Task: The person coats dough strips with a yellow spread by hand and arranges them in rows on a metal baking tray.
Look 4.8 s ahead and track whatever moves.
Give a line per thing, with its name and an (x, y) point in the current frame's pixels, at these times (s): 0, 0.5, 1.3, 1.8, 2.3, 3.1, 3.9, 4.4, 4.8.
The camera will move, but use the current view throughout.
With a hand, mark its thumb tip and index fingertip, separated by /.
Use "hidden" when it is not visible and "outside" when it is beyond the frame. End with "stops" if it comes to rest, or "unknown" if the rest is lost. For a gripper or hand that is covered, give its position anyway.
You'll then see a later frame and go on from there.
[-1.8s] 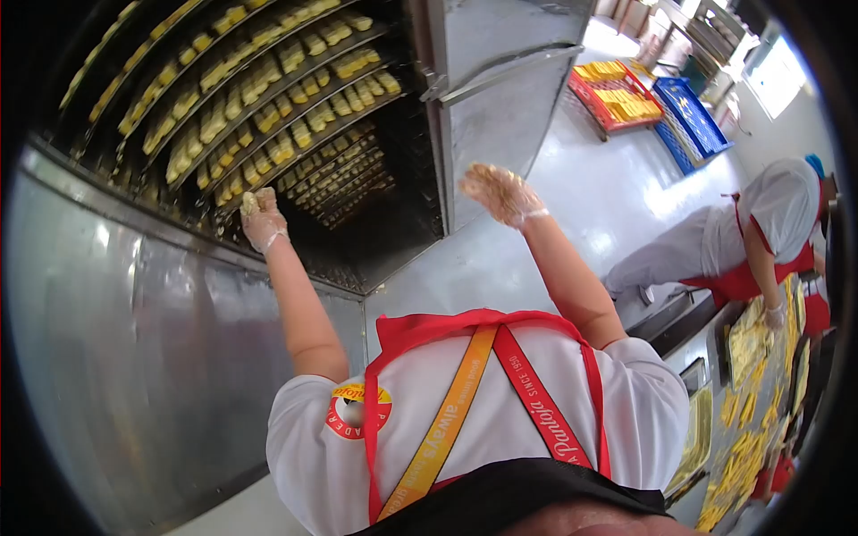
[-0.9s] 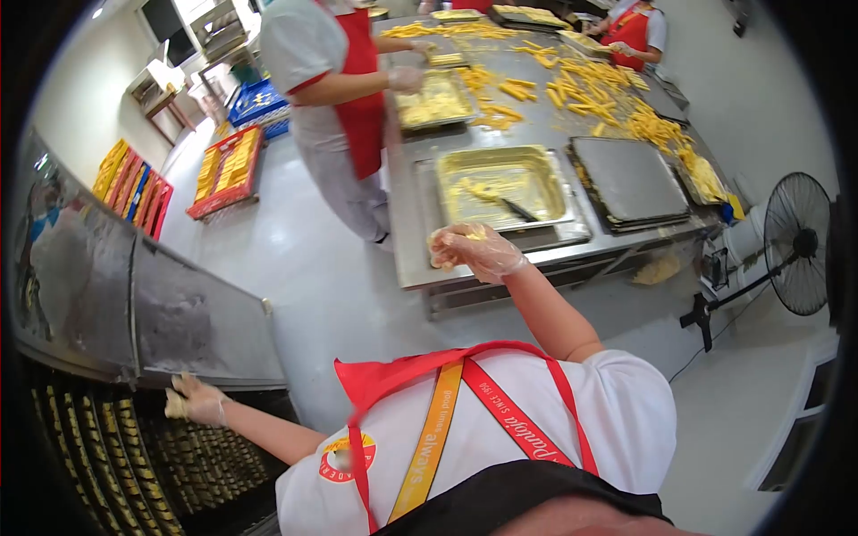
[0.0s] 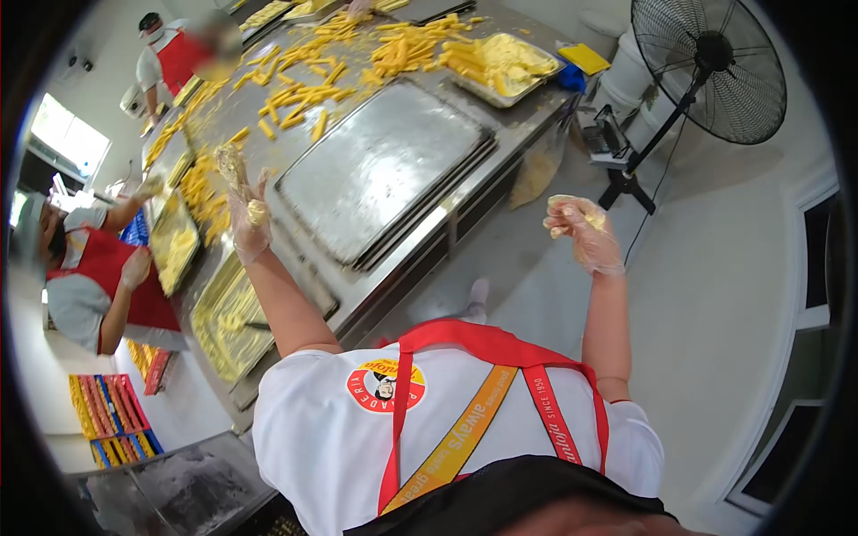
black-handled spatula: hidden (544, 67) (529, 65) (514, 49) (520, 32) (520, 43) (524, 55) (518, 58) (511, 50)
yellow dough strip: hidden hidden hidden (496, 69) (503, 66) (497, 73) (284, 193) stops
left hand: (257, 201)/(225, 152) (479, 72)/(462, 58) (486, 82)/(480, 80) (490, 65)/(484, 64) (493, 78)/(485, 59) (498, 78)/(488, 79) (299, 205)/(288, 210) (326, 159)/(307, 157) (464, 82)/(453, 70)
right hand: (568, 206)/(557, 203) (568, 116)/(570, 95) (528, 72)/(524, 69) (516, 58)/(511, 56) (517, 38)/(513, 38) (515, 47)/(512, 44) (517, 63)/(515, 59) stops

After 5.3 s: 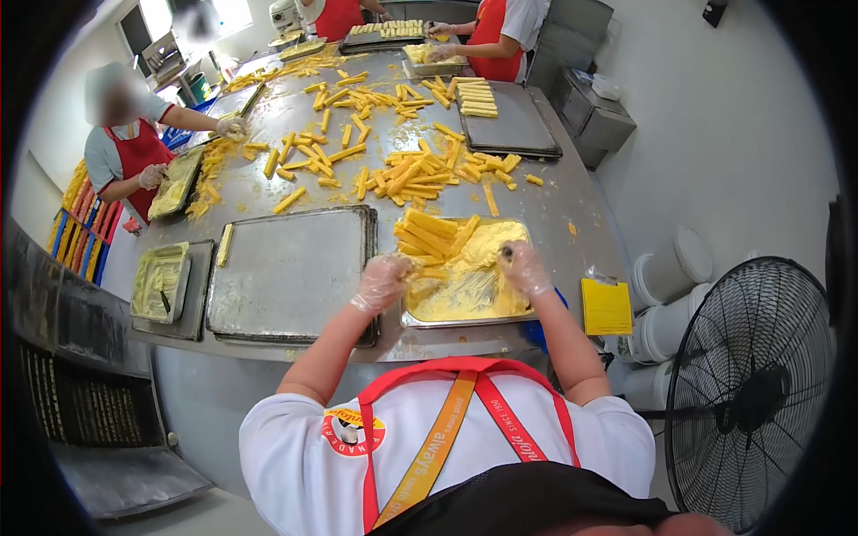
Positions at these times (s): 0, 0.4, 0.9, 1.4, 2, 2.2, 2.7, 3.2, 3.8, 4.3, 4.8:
black-handled spatula: (505, 256) (508, 261) (504, 263) (508, 272) (507, 280) (503, 283) (477, 276) (494, 269) (507, 261) (515, 258) (506, 248)
yellow dough strip: (426, 272) (455, 282) (461, 277) (434, 304) (232, 242) stops
yellow dough strip: hidden hidden hidden hidden hidden hidden hidden (427, 263) (451, 276) (454, 279) (461, 272)
left hand: (408, 276)/(409, 269) (442, 285)/(440, 262) (440, 287)/(439, 274) (417, 312)/(414, 301) (227, 257)/(224, 256) (226, 263)/(223, 259) (382, 240)/(377, 225) (407, 266)/(407, 260) (441, 281)/(431, 263) (445, 281)/(429, 266) (440, 284)/(445, 278)
right hand: (495, 261)/(499, 255) (495, 265)/(497, 254) (498, 263)/(499, 254) (498, 273)/(502, 263) (496, 280)/(505, 272) (491, 282)/(498, 277) (469, 276)/(473, 267) (484, 280)/(484, 274) (504, 261)/(499, 258) (502, 264)/(506, 257) (499, 252)/(498, 247)

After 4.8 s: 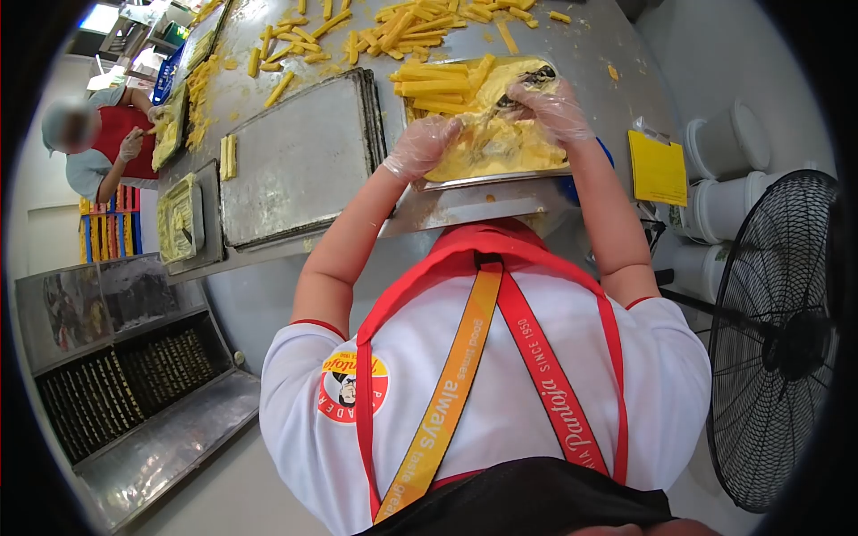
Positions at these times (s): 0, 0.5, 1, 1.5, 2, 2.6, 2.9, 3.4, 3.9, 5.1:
black-handled spatula: (524, 86) (531, 90) (536, 96) (538, 90) (542, 100) (537, 109) (541, 112) (544, 113) (537, 118) (527, 110)
yellow dough strip: (475, 119) (464, 130) (467, 133) (478, 127) (349, 128) (245, 144) (242, 148) (242, 146) (237, 150) (237, 151)
left hand: (450, 137)/(456, 129) (440, 158)/(447, 145) (449, 159)/(448, 142) (457, 148)/(450, 132) (339, 154)/(333, 142) (241, 163)/(236, 162) (237, 167)/(236, 167) (241, 162)/(233, 165) (241, 165)/(232, 172) (137, 159)/(125, 168)
right hand: (516, 91)/(515, 86) (515, 93)/(522, 90) (521, 97)/(536, 89) (521, 93)/(527, 90) (528, 100)/(535, 93) (523, 105)/(535, 99) (528, 106)/(540, 101) (527, 108)/(537, 104) (523, 113)/(531, 110) (515, 112)/(519, 105)

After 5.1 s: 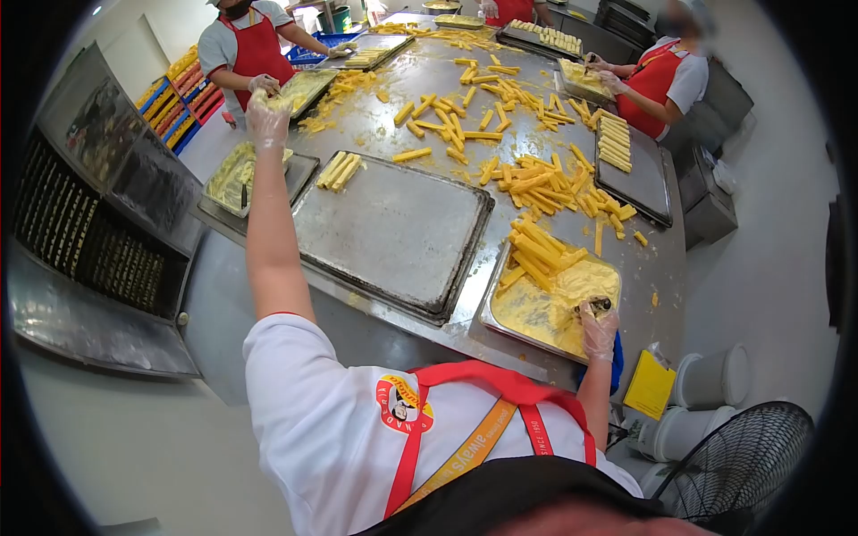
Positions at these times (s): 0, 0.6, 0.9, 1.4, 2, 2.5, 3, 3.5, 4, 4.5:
black-handled spatula: (593, 307) (592, 303) (592, 302) (563, 314) (602, 296) (573, 313) (601, 290) (613, 298) (601, 305) (607, 309)
yellow dough strip: hidden hidden hidden hidden hidden hidden (534, 272) (553, 301) stops
left hand: (291, 99)/(273, 93) (339, 135)/(301, 113) (335, 135)/(294, 113) (398, 167)/(372, 138) (453, 216)/(444, 198) (471, 219)/(462, 192) (514, 250)/(525, 236) (535, 296)/(551, 274) (534, 296)/(550, 269) (538, 303)/(538, 288)
right hand: (585, 304)/(589, 300) (584, 301)/(588, 302) (583, 301)/(587, 303) (560, 310)/(564, 307) (593, 296)/(597, 293) (569, 313)/(574, 308) (585, 296)/(590, 293) (601, 299)/(604, 298) (592, 303)/(596, 299) (598, 305)/(602, 304)

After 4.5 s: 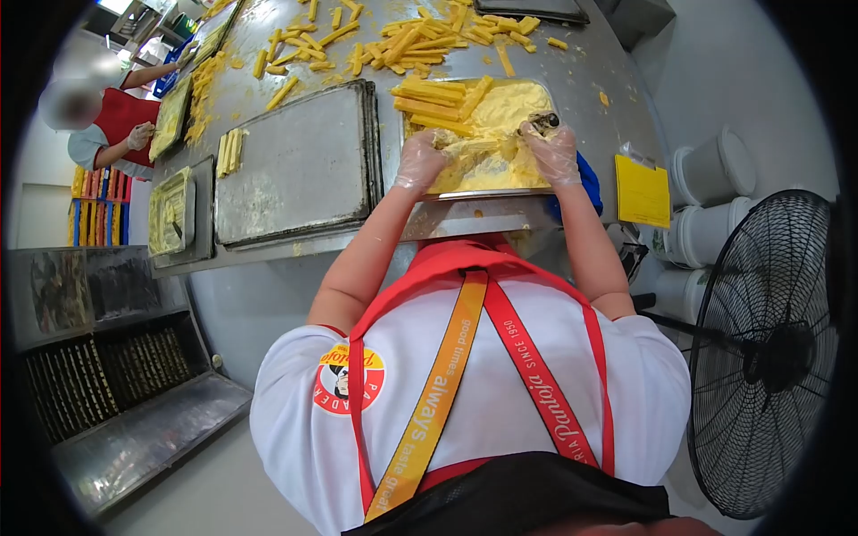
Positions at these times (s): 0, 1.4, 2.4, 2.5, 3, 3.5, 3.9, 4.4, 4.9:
black-handled spatula: (536, 126) (533, 122) (530, 126) (531, 126) (495, 137) (522, 103) (513, 118) (516, 127) (525, 108)
yellow dough strip: (469, 145) (474, 152) (242, 140) stops
yellow dough strip: hidden hidden hidden hidden hidden (447, 128) (451, 127) (466, 148) (465, 150)
left hand: (454, 154)/(448, 139) (455, 159)/(456, 156) (244, 157)/(237, 158) (244, 157)/(237, 158) (266, 148)/(248, 146) (433, 134)/(437, 128) (437, 124)/(437, 121) (454, 154)/(450, 147) (447, 161)/(448, 153)
right hand: (522, 125)/(528, 123) (519, 120)/(534, 112) (519, 125)/(527, 121) (519, 124)/(527, 121) (481, 143)/(487, 143) (511, 115)/(516, 111) (506, 122)/(506, 110) (510, 139)/(513, 134) (510, 114)/(516, 108)

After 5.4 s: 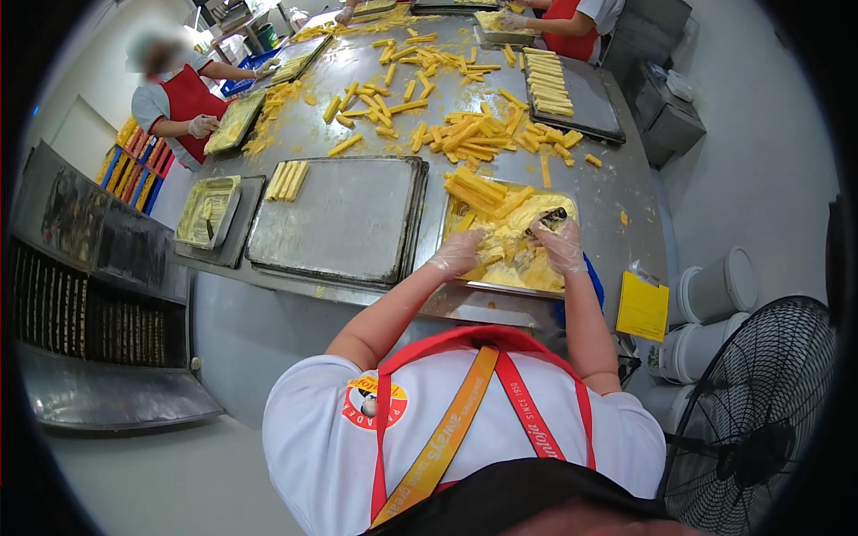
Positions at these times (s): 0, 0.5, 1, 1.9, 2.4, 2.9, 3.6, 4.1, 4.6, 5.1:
black-handled spatula: (544, 221) (544, 226) (538, 226) (559, 235) (510, 252) (541, 214) (555, 217) (551, 218) (549, 225) (553, 233)
yellow dough strip: (499, 243) (504, 249) (496, 238) (308, 185) stops
yellow dough strip: hidden hidden hidden hidden hidden (475, 200) (488, 231) (497, 227) (496, 233) (482, 232)
left hand: (484, 257)/(484, 239) (482, 254)/(482, 245) (480, 251)/(479, 231) (306, 203)/(298, 205) (336, 190)/(317, 175) (452, 190)/(457, 183) (485, 237)/(485, 224) (479, 234)/(477, 222) (480, 236)/(476, 221) (462, 242)/(461, 230)
right hand: (535, 223)/(538, 221) (532, 229)/(534, 225) (528, 230)/(531, 225) (547, 235)/(554, 228) (497, 261)/(503, 254) (527, 227)/(527, 222) (543, 224)/(548, 217) (537, 219)/(540, 215) (537, 225)/(543, 223) (540, 233)/(547, 231)

